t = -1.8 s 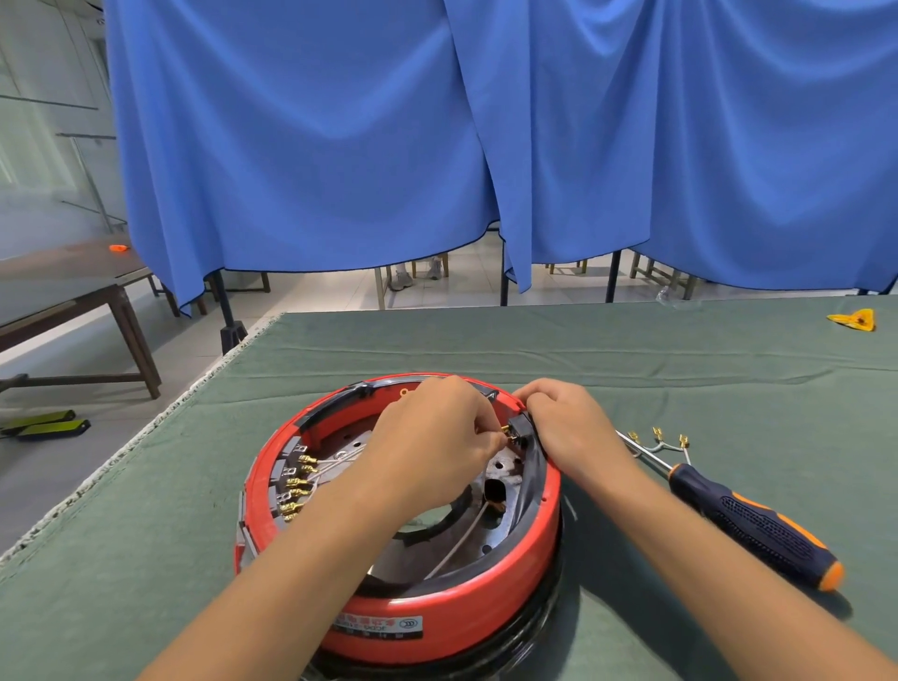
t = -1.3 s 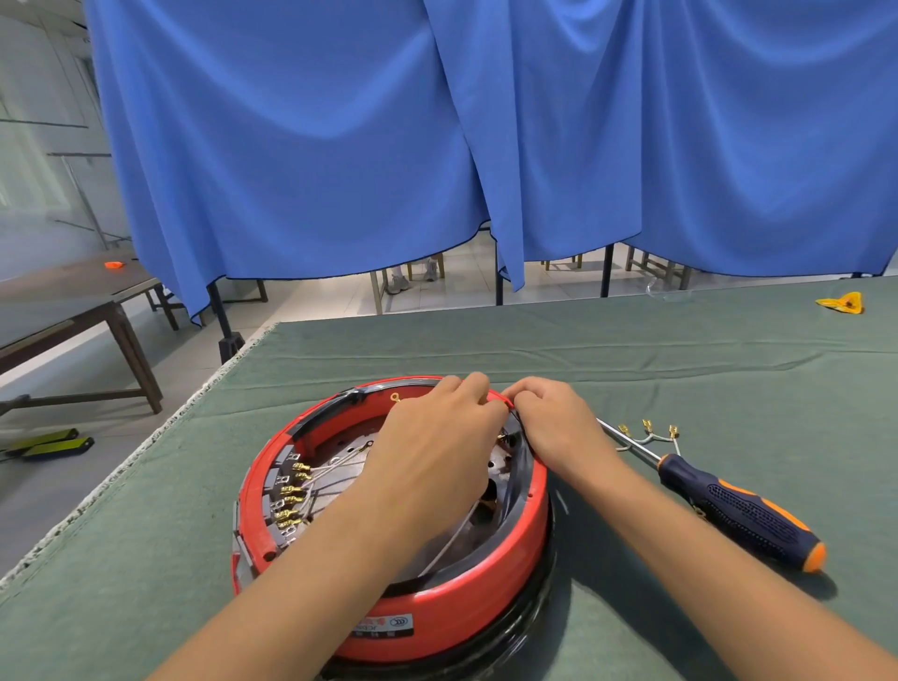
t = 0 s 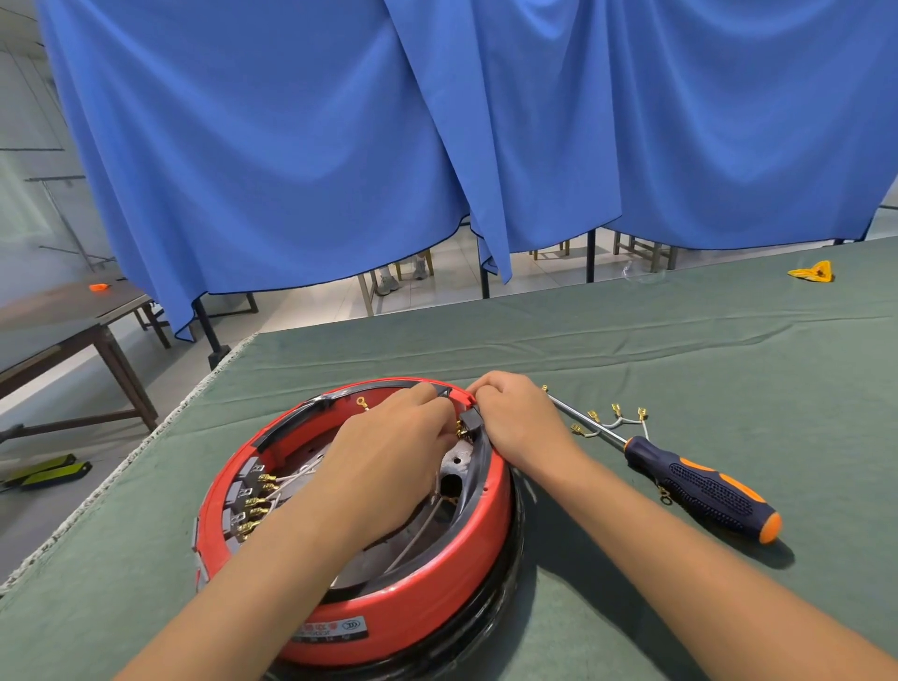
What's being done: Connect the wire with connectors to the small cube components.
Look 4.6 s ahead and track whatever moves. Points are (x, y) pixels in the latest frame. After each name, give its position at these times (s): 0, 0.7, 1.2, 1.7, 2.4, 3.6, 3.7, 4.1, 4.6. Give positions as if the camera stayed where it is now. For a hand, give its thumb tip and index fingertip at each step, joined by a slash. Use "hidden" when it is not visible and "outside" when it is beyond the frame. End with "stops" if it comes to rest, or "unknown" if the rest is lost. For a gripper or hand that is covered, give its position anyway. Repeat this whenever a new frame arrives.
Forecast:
long white wire with brass connectors: (459, 427) (461, 430) (460, 425) (462, 426) hidden (466, 427) (466, 427) (441, 443) (441, 443)
left hand: (453, 419)/(450, 426) (452, 421)/(449, 427) (450, 421)/(450, 424) (451, 420)/(453, 424) (455, 421)/(456, 430) (453, 420)/(457, 432) (456, 421)/(455, 431) (397, 402)/(406, 406) (373, 400)/(374, 401)
right hand: (486, 391)/(462, 405) (484, 388)/(461, 403) (484, 388)/(462, 401) (483, 385)/(463, 398) (482, 392)/(469, 396) (486, 381)/(471, 399) (485, 383)/(471, 401) (548, 388)/(519, 378) (530, 390)/(524, 390)

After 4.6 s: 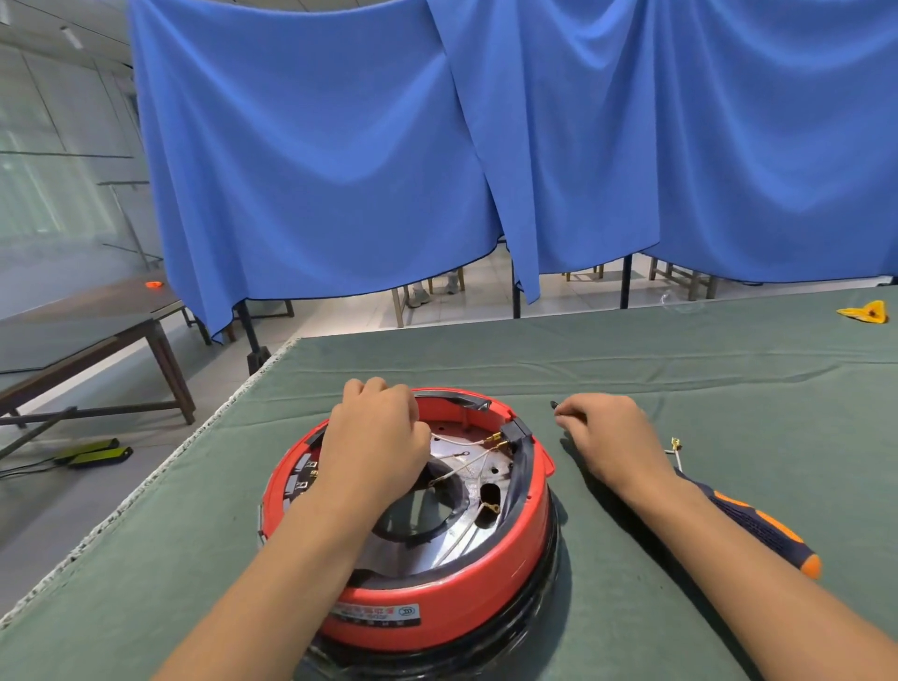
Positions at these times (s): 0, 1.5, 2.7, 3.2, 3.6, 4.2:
red round appliance housing: (408, 525) (408, 525) (433, 528) (552, 546) (561, 542) (571, 562)
short white wire with brass connectors: hidden (481, 412) (478, 413) (530, 497) (550, 493) (521, 487)
left hand: (412, 409)/(413, 411) (477, 397)/(477, 422) (327, 453)/(323, 480) (469, 427)/(477, 411) (423, 416)/(436, 435) (426, 432)/(444, 435)
right hand: (562, 412)/(555, 411) (479, 400)/(459, 402) (471, 403)/(474, 423) (444, 468)/(448, 487) (458, 462)/(461, 486) (444, 465)/(448, 481)

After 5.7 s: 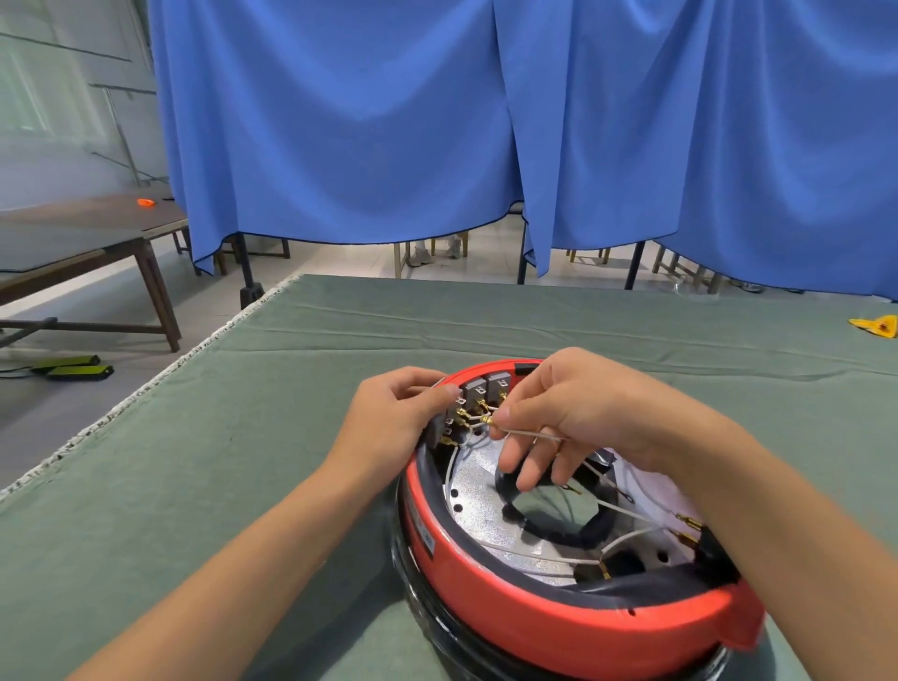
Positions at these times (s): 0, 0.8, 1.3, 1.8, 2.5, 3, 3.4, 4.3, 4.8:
red round appliance housing: (575, 522) (576, 523) (573, 528) (574, 528) (573, 529) (572, 531) (572, 529) (467, 488) (426, 497)
short white wire with brass connectors: (536, 435) (497, 452) (489, 452) (454, 445) (458, 441) (455, 440) (484, 407) (546, 360) (497, 355)
left hand: (454, 388)/(459, 386) (442, 376)/(458, 384) (444, 377)/(461, 383) (444, 376)/(463, 385) (445, 375)/(462, 385) (444, 378)/(464, 402) (454, 383)/(461, 387) (497, 346)/(518, 344) (466, 382)/(486, 395)
right hand: (488, 418)/(490, 441) (467, 434)/(462, 458) (461, 430)/(458, 454) (452, 434)/(450, 456) (460, 439)/(453, 452) (457, 435)/(453, 448) (489, 397)/(486, 428) (557, 354)/(551, 374) (511, 343)/(499, 362)

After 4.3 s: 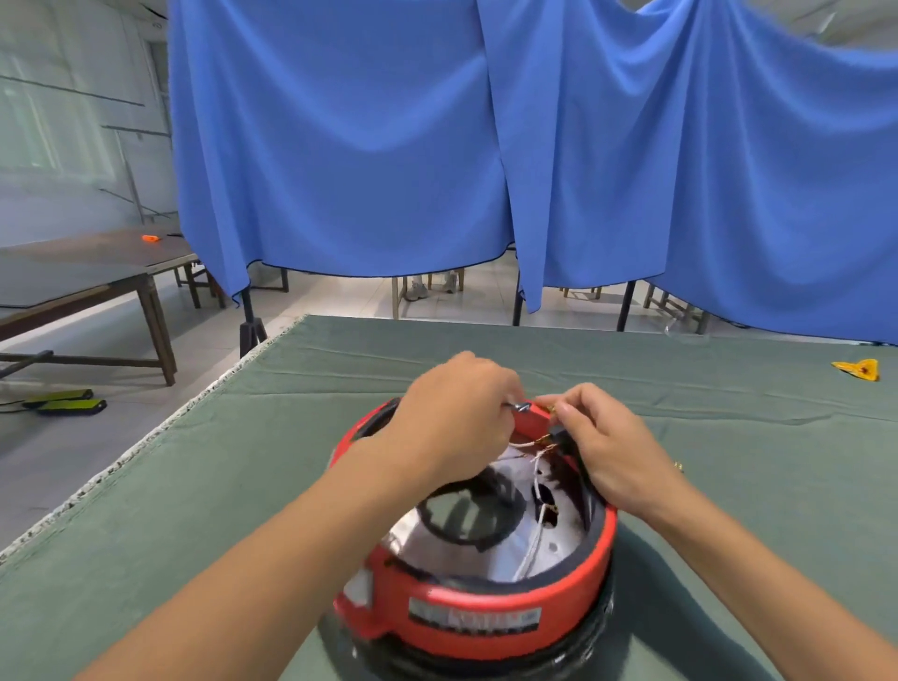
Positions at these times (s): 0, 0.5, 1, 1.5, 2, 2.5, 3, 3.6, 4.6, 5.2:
red round appliance housing: (473, 536) (441, 540) (438, 543) (438, 544) (436, 550) (437, 554) (435, 552) (440, 557) (441, 544) (441, 544)
short white wire with brass connectors: (547, 409) (500, 403) (513, 403) (512, 410) hidden hidden hidden hidden (475, 436) (524, 436)
left hand: (501, 396)/(520, 394) (471, 429)/(490, 443) (520, 434)/(506, 440) (509, 432)/(502, 444) (508, 423)/(507, 440) (500, 429)/(505, 442) (514, 427)/(510, 423) (511, 442)/(501, 456) (470, 412)/(510, 399) (511, 386)/(521, 395)
right hand: (557, 403)/(552, 423) (513, 391)/(502, 410) (519, 395)/(511, 413) (514, 396)/(518, 418) (513, 396)/(516, 418) (512, 395)/(513, 417) (511, 397)/(512, 417) (510, 397)/(509, 417) (526, 377)/(519, 395) (508, 391)/(503, 406)

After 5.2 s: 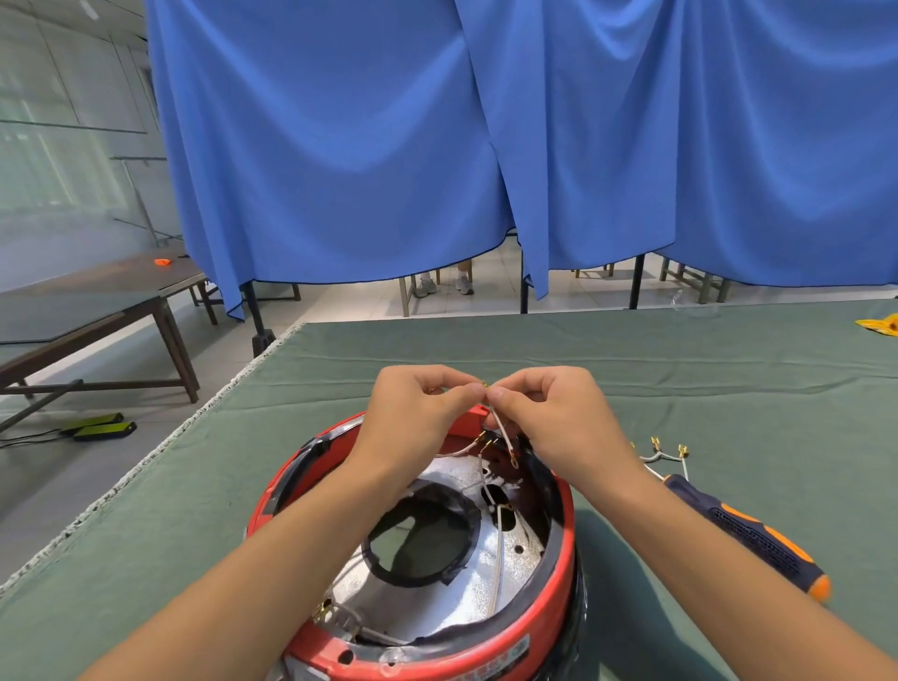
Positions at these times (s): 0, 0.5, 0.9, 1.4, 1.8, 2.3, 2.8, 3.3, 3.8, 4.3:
red round appliance housing: (415, 553) (415, 553) (415, 553) (407, 550) (403, 551) (402, 557) (402, 556) (407, 547) (463, 487) (463, 488)
short white wire with brass connectors: (502, 433) (494, 434) (481, 450) (487, 461) (487, 467) (490, 480) (481, 466) (472, 452) (482, 430) (481, 402)
left hand: (486, 382)/(495, 390) (492, 388)/(499, 404) (493, 407)/(497, 426) (486, 433)/(482, 451) (484, 433)/(477, 451) (494, 422)/(481, 440) (494, 427)/(484, 443) (454, 390)/(469, 424) (453, 407)/(486, 385) (464, 396)/(498, 388)
right hand: (484, 387)/(478, 404) (495, 389)/(490, 393) (506, 386)/(503, 392) (524, 408)/(510, 413) (523, 410)/(509, 416) (527, 411)/(507, 420) (521, 402)/(503, 415) (478, 430)/(501, 430) (539, 365)/(552, 369) (482, 398)/(491, 407)

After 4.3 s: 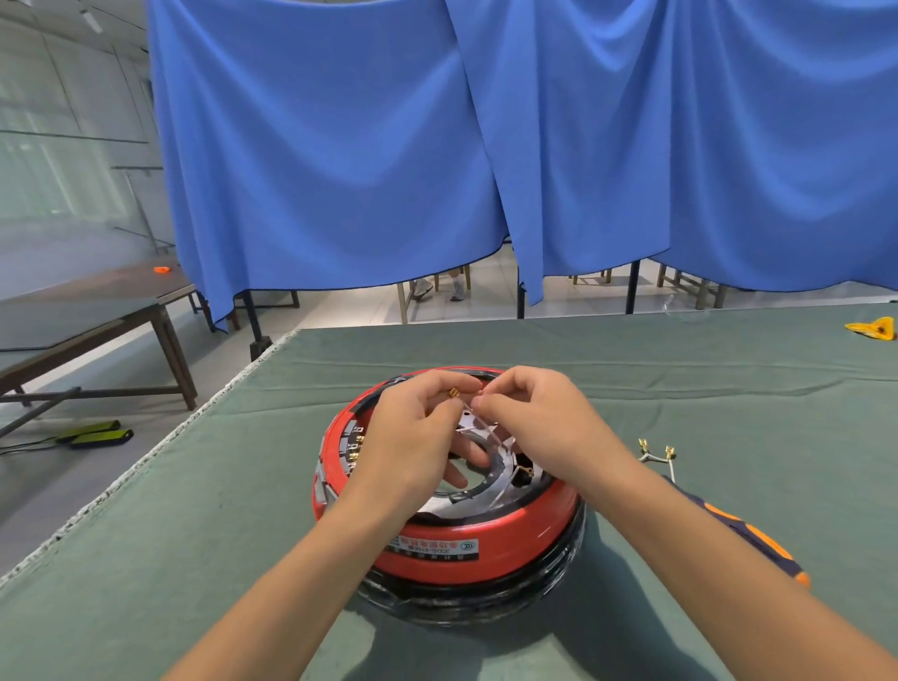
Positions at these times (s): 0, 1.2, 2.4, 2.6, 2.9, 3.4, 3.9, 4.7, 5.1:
red round appliance housing: (449, 489) (513, 545) (536, 562) (538, 561) (537, 562) (540, 562) (529, 564) (424, 520) (422, 520)
short white wire with brass connectors: (467, 403) (491, 484) (416, 483) (416, 482) (409, 482) (406, 481) (381, 449) stops
white jumper wire with four connectors: (654, 456) (654, 456) (654, 456) (654, 456) (654, 456) (654, 456) (654, 456) (654, 456) (624, 462)
navy and orange screwdriver: (732, 528) (732, 528) (732, 528) (732, 528) (732, 528) (732, 528) (732, 528) (732, 528) (694, 522)
left hand: (451, 397)/(484, 390) (408, 429)/(426, 407) (431, 420)/(436, 418) (432, 417)/(436, 417) (424, 411)/(433, 418) (423, 413)/(434, 416) (429, 427)/(416, 433) (533, 440)/(533, 442) (559, 464)/(555, 445)
right hand: (469, 400)/(477, 409) (434, 420)/(442, 429) (417, 480)/(417, 493) (415, 482)/(418, 493) (410, 483)/(408, 496) (406, 477)/(403, 491) (530, 411)/(519, 420) (558, 417)/(544, 436) (649, 461)/(633, 449)

